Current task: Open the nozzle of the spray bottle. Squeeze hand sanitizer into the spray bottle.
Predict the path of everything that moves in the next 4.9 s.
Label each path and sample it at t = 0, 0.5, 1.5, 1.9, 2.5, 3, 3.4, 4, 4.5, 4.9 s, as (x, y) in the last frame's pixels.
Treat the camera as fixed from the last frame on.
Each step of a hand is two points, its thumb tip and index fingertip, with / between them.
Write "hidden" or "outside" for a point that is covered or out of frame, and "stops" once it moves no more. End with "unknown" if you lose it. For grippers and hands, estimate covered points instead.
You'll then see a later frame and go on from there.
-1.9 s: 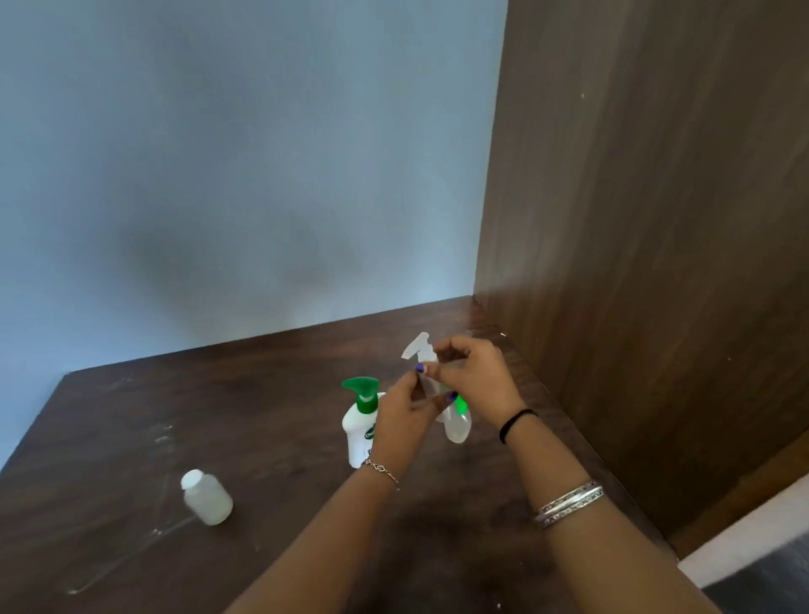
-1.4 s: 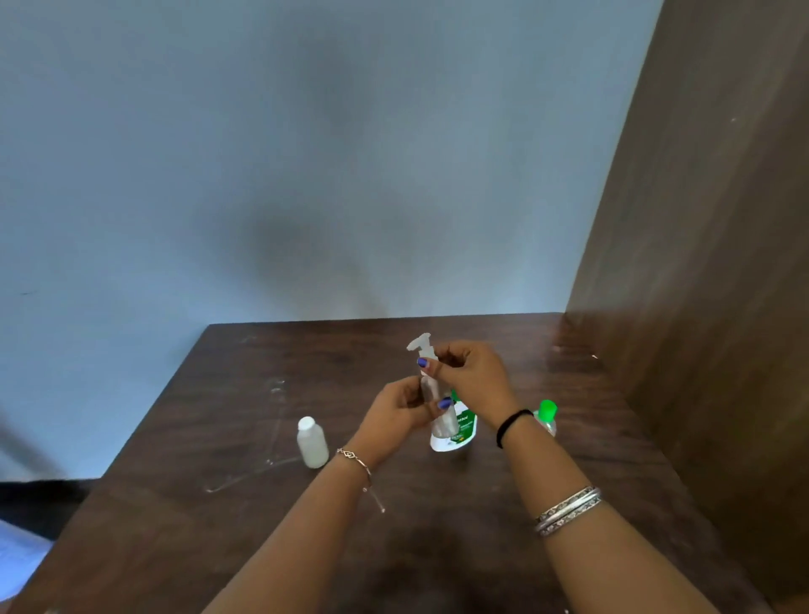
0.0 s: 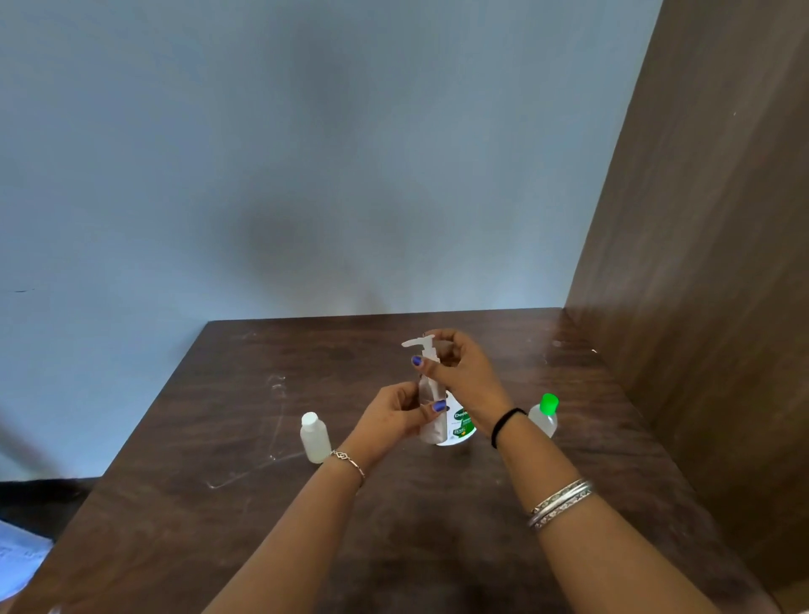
small clear plastic bottle: (432, 409) (436, 404) (473, 422) (493, 433) (468, 441) (470, 435) (448, 416) (423, 387) (428, 383) (429, 383)
white pump nozzle with tube: (430, 356) (433, 350) (528, 374) (537, 468) (506, 463) stops
left hand: (438, 406)/(441, 399) (442, 401)/(447, 393) (490, 429)/(487, 410) (501, 441)/(502, 422) (476, 448)/(476, 426) (477, 444)/(478, 423) (467, 427)/(456, 404) (429, 401)/(421, 374) (436, 394)/(425, 367) (436, 393)/(427, 365)
right hand: (413, 357)/(424, 337) (433, 344)/(431, 328) (527, 365)/(527, 359) (526, 455)/(533, 457) (499, 452)/(505, 456) (515, 428)/(516, 436) (491, 343)/(486, 347) (451, 375)/(448, 357) (454, 375)/(447, 359) (452, 361)/(448, 357)

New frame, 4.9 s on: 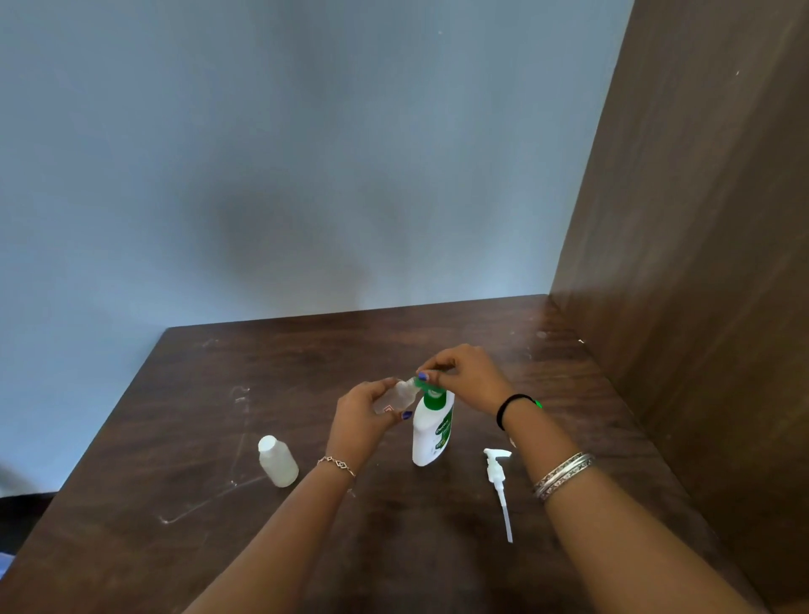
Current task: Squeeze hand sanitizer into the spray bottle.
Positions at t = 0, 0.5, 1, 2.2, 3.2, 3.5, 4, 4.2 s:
right hand: (422, 373)/(418, 367) (424, 362)/(419, 380) (430, 365)/(435, 383) (426, 370)/(432, 388) stops

